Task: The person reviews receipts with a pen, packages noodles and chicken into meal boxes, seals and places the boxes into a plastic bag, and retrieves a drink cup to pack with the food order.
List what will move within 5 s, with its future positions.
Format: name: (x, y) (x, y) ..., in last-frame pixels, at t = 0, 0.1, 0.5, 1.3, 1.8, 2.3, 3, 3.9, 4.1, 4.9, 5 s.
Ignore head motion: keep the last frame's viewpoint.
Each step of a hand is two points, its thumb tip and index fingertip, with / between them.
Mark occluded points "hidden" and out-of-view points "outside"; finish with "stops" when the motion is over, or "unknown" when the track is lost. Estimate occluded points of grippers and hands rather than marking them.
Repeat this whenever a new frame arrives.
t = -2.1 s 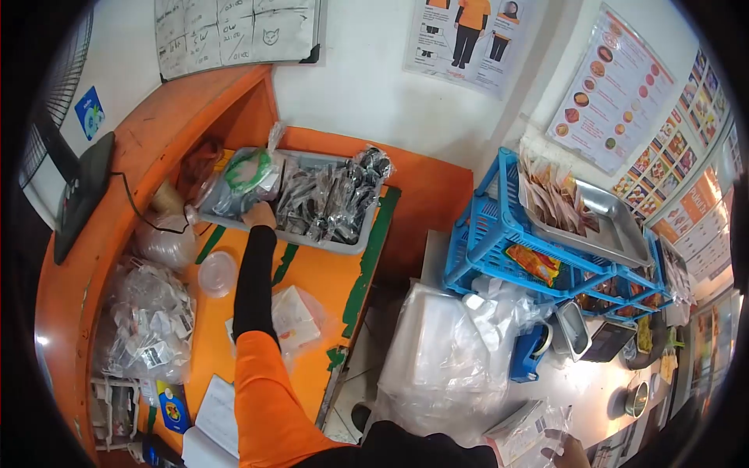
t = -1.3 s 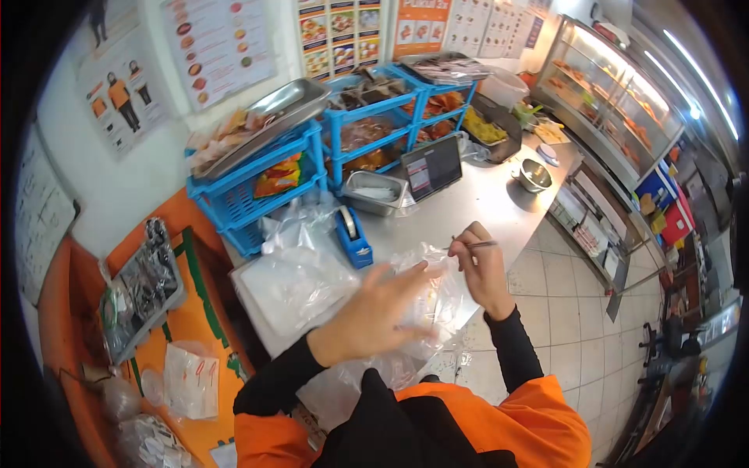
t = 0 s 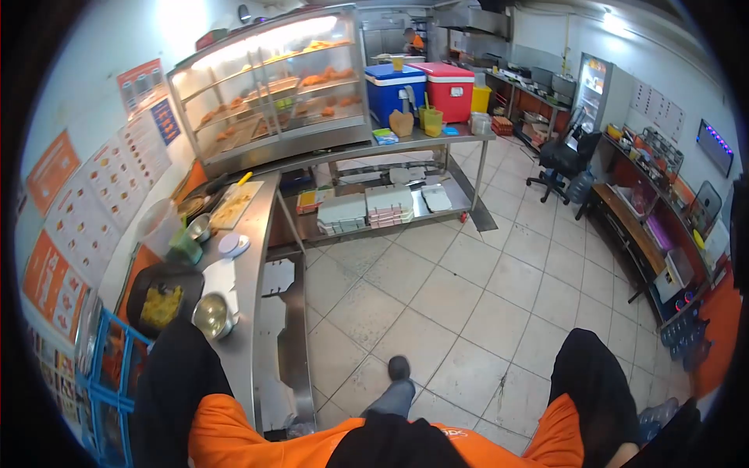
sealed cup of yellow drink: (398, 63) (398, 63) (398, 63) (402, 56) (391, 70) (380, 75) (335, 169) (218, 399) (202, 426) (200, 446) (200, 446)

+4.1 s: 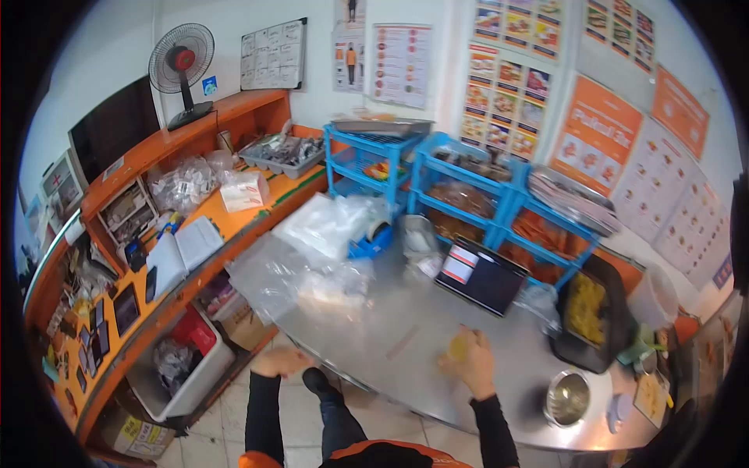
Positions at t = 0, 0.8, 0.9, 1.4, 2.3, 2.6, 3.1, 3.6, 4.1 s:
sealed cup of yellow drink: (461, 347) (440, 332) stops
small clear plastic bag: hidden hidden hidden hidden hidden (248, 145) (256, 136) (252, 178) (282, 243)
left hand: (312, 362)/(304, 367) (261, 172)/(256, 177) (255, 164)/(251, 167) (261, 153)/(253, 150) (254, 154)/(253, 154) (250, 143)/(251, 141) (254, 138)/(260, 135) (251, 165)/(255, 167) (288, 230)/(291, 224)
right hand: (443, 364)/(462, 327) (378, 270)/(405, 260) (361, 259)/(386, 248) (321, 235)/(342, 226) (306, 236)/(327, 227) (300, 236)/(321, 227) (248, 175)/(269, 163) (245, 202)/(252, 203) (273, 253)/(278, 253)

